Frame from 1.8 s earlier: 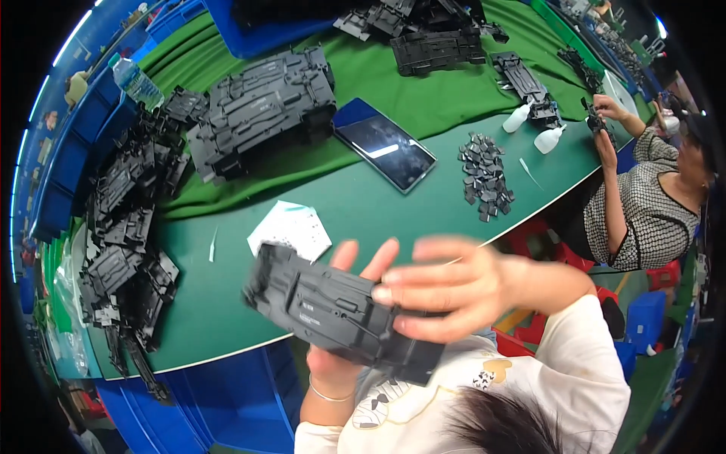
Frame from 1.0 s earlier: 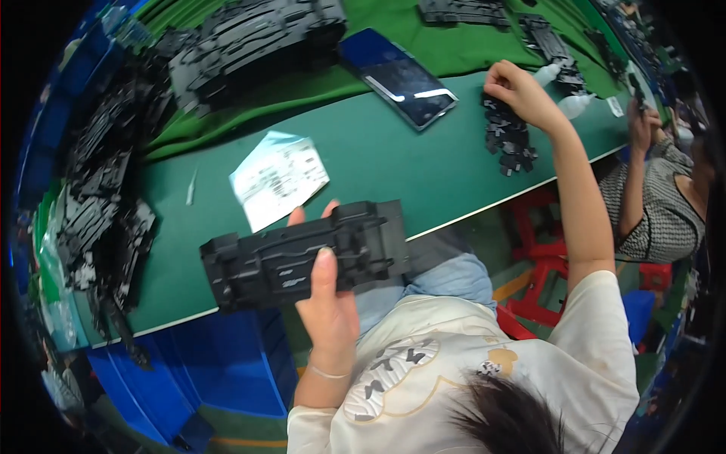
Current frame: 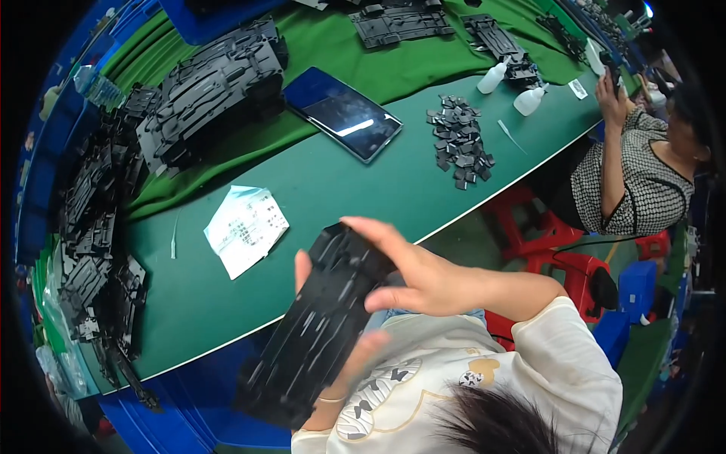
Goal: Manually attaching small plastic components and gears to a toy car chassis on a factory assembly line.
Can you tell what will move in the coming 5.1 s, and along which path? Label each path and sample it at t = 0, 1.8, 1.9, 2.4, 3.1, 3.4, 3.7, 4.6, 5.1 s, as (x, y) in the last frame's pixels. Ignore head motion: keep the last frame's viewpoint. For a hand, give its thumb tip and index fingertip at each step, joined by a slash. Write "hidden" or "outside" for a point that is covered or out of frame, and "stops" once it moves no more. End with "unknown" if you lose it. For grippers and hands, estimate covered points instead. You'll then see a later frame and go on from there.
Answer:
black toy car chassis: (315, 326) (278, 313) (279, 313) (279, 315) (276, 321) (280, 338) (280, 344) stops
small black plastic piece: hidden (259, 214) (260, 214) (262, 217) (325, 235) (319, 251) (312, 258) stops
left hand: (369, 317)/(297, 264) (335, 310)/(317, 279) (335, 308)/(322, 284) (332, 306)/(330, 299) (326, 306)/(317, 293) (336, 302)/(315, 282) (338, 301)/(333, 294) stops
right hand: (377, 291)/(356, 217) (265, 210)/(262, 205) (265, 209)/(262, 205) (267, 208)/(261, 206) (327, 233)/(325, 227) (326, 253)/(323, 240) (321, 265)/(317, 250) stops

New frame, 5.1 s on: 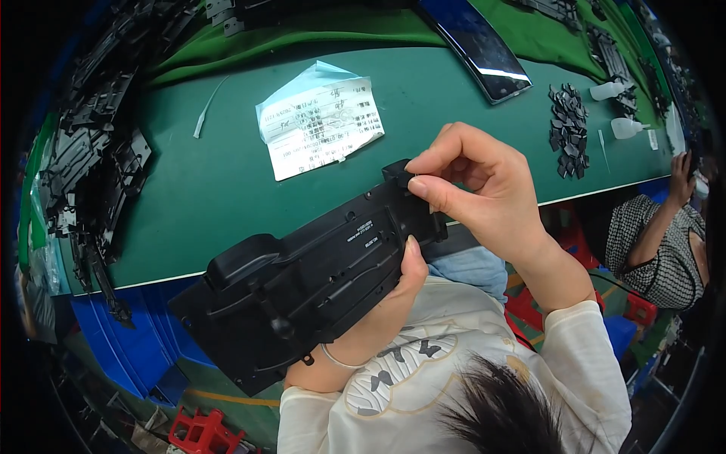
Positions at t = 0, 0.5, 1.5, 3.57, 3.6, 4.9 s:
black toy car chassis: (316, 277) (317, 277) (314, 260) (327, 247) (326, 247) (299, 259)
small black plastic piece: hidden hidden (550, 84) (339, 118) (340, 118) (411, 250)
left hand: (417, 240)/(413, 234) (415, 240)/(409, 235) (408, 243)/(398, 223) (415, 243)/(409, 225) (415, 242)/(410, 225) (389, 242)/(384, 212)
right hand: (418, 188)/(421, 174) (417, 193)/(420, 180) (551, 89)/(554, 77) (354, 110)/(347, 100) (353, 110)/(347, 100) (424, 256)/(423, 242)

